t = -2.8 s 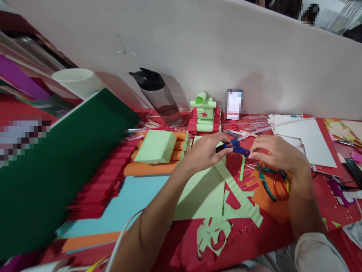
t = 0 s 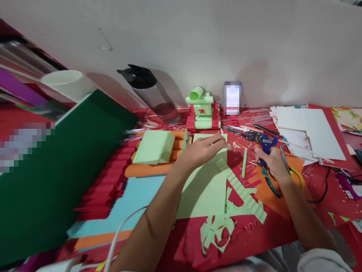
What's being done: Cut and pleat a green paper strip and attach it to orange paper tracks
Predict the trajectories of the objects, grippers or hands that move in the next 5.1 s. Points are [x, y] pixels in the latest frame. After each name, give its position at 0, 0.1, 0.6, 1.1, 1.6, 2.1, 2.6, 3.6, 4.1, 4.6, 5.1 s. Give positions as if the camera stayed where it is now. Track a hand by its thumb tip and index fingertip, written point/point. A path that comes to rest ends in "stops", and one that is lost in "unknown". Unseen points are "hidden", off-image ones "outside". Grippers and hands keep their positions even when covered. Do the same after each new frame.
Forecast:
blue hot glue gun: [264, 141] [266, 139] [261, 142] [258, 142] [260, 141] [255, 148] [251, 150] [251, 151] [254, 149] [260, 147] [272, 148]
pleated green paper strip: hidden hidden hidden hidden [230, 153] [221, 151] [221, 153] [222, 153] [222, 153] [222, 152] [192, 167]
left hand: [218, 145]/[225, 148] [218, 147]/[229, 149] [234, 155]/[240, 157] [237, 156]/[244, 155] [229, 151]/[235, 153] [215, 144]/[223, 151] [216, 145]/[223, 151] [214, 145]/[223, 151] [214, 145]/[223, 151] [213, 145]/[222, 149] [215, 142]/[216, 144]
right hand: [254, 148]/[258, 156] [252, 150]/[255, 151] [244, 153]/[247, 148] [245, 153]/[249, 148] [253, 146]/[248, 149] [255, 152]/[255, 159] [252, 153]/[257, 163] [252, 155]/[257, 164] [253, 152]/[261, 163] [259, 149]/[258, 160] [265, 157]/[268, 158]

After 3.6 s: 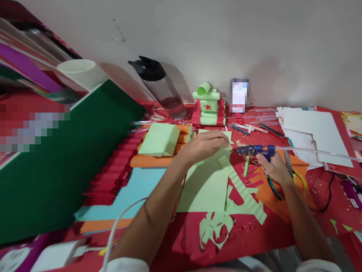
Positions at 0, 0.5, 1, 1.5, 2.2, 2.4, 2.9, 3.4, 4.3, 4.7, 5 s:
blue hot glue gun: [257, 151] [259, 149] [265, 147] [278, 148] [266, 140] stops
pleated green paper strip: [225, 151] [225, 151] [225, 149] [196, 163] [182, 183] [182, 175] [180, 176] [179, 171] [182, 180] stops
pleated green paper strip: [243, 191] [243, 191] [243, 191] [243, 191] [243, 191] [243, 191] [243, 191] [239, 191] [252, 174] [251, 172] [269, 170]
left hand: [218, 142]/[226, 149] [219, 142]/[227, 149] [217, 142]/[226, 147] [219, 140]/[220, 142] [212, 151]/[209, 152] [212, 153]/[207, 153] [214, 154]/[209, 155] [216, 147]/[213, 145] [227, 150]/[224, 150] stops
right hand: [255, 155]/[260, 165] [256, 152]/[264, 164] [263, 149]/[261, 161] [269, 158]/[271, 159] [266, 148]/[272, 146] [256, 146]/[260, 143] [223, 165]/[226, 157] [226, 158]/[226, 155] [246, 152]/[257, 145] [246, 146]/[244, 145] [268, 165]/[261, 150]

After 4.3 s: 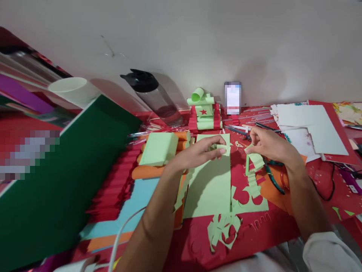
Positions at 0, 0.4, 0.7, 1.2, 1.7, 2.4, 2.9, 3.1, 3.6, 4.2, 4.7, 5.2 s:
pleated green paper strip: [253, 171] [252, 169] [269, 165] [269, 171] [255, 165] [255, 168] [254, 168] [254, 168] [254, 167] [252, 166] stops
left hand: [227, 151]/[223, 152] [226, 151]/[223, 153] [226, 150]/[222, 153] [227, 152]/[223, 154] [234, 155]/[228, 154] [235, 159]/[230, 156] [234, 159]/[230, 157] [234, 158]/[230, 156] stops
right hand: [245, 151]/[255, 143] [245, 145]/[243, 144] [267, 160]/[259, 147] [248, 149]/[248, 147] [238, 155]/[237, 149] [237, 159]/[237, 151] [237, 160]/[237, 152] [236, 160]/[236, 151] [236, 161]/[234, 151] [232, 157]/[233, 149] [230, 159]/[231, 150] [230, 160]/[229, 151]

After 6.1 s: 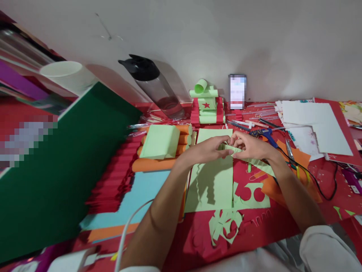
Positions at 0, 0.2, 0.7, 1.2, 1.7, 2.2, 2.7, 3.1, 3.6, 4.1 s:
pleated green paper strip: [189, 177] [189, 177] [188, 176] [227, 150] [223, 147] [217, 144] [207, 136] [179, 133] [179, 136] [197, 165]
pleated green paper strip: [255, 162] [254, 162] [255, 163] [257, 163] [262, 161] [263, 159] [269, 151] [246, 161] [228, 190] [242, 202]
left hand: [236, 151]/[234, 148] [235, 151]/[232, 149] [236, 154]/[230, 151] [237, 153]/[231, 154] [229, 156]/[228, 143] [230, 150]/[222, 151] [213, 141]/[210, 142] [191, 131]/[187, 129] [198, 131]/[197, 130] unknown
right hand: [233, 158]/[233, 146] [233, 157]/[232, 146] [234, 155]/[233, 145] [237, 153]/[234, 144] [246, 146]/[244, 138] [243, 154]/[240, 141] [261, 144]/[258, 131] [238, 158]/[237, 143] [215, 176]/[216, 167] [210, 157]/[212, 145]

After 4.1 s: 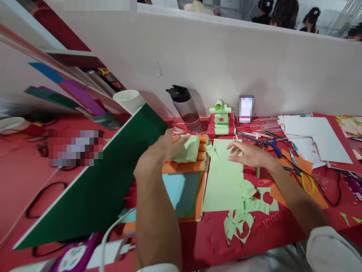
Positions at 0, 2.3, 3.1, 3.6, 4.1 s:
pleated green paper strip: [216, 157] [216, 157] [240, 167] [249, 157] [244, 156]
pleated green paper strip: [252, 199] [252, 199] [256, 201] [234, 203] [234, 198]
row of joined orange paper tubes: [187, 160] [245, 143] [252, 140] [232, 152] [230, 153]
right hand: [227, 160]/[226, 151] [254, 133]/[251, 126] [258, 131]/[257, 125] [237, 132]/[234, 132] [237, 143]/[232, 133]

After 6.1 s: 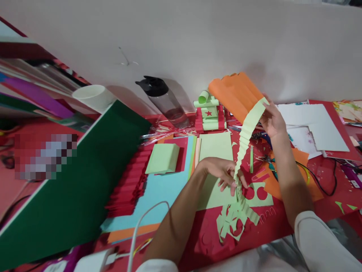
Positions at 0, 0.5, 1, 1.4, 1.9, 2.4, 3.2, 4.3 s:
pleated green paper strip: [248, 130] [256, 128] [235, 154] [234, 156] [233, 154] [231, 152] [233, 151] [225, 138]
pleated green paper strip: [244, 206] [233, 147] [223, 138] [213, 131] [210, 126] [207, 123] [212, 140] [203, 127]
row of joined orange paper tubes: [238, 98] [228, 104] [216, 158] [220, 162] [220, 161] [220, 162] [222, 159] [216, 148]
left hand: [236, 191]/[244, 191] [227, 144]/[233, 140] unknown
right hand: [260, 102]/[258, 92] [258, 103]/[254, 92] [230, 137]/[223, 126] [224, 144]/[219, 131] [221, 138]/[219, 132] [219, 137]/[218, 133] [220, 133]/[220, 131] [230, 132]/[227, 121]

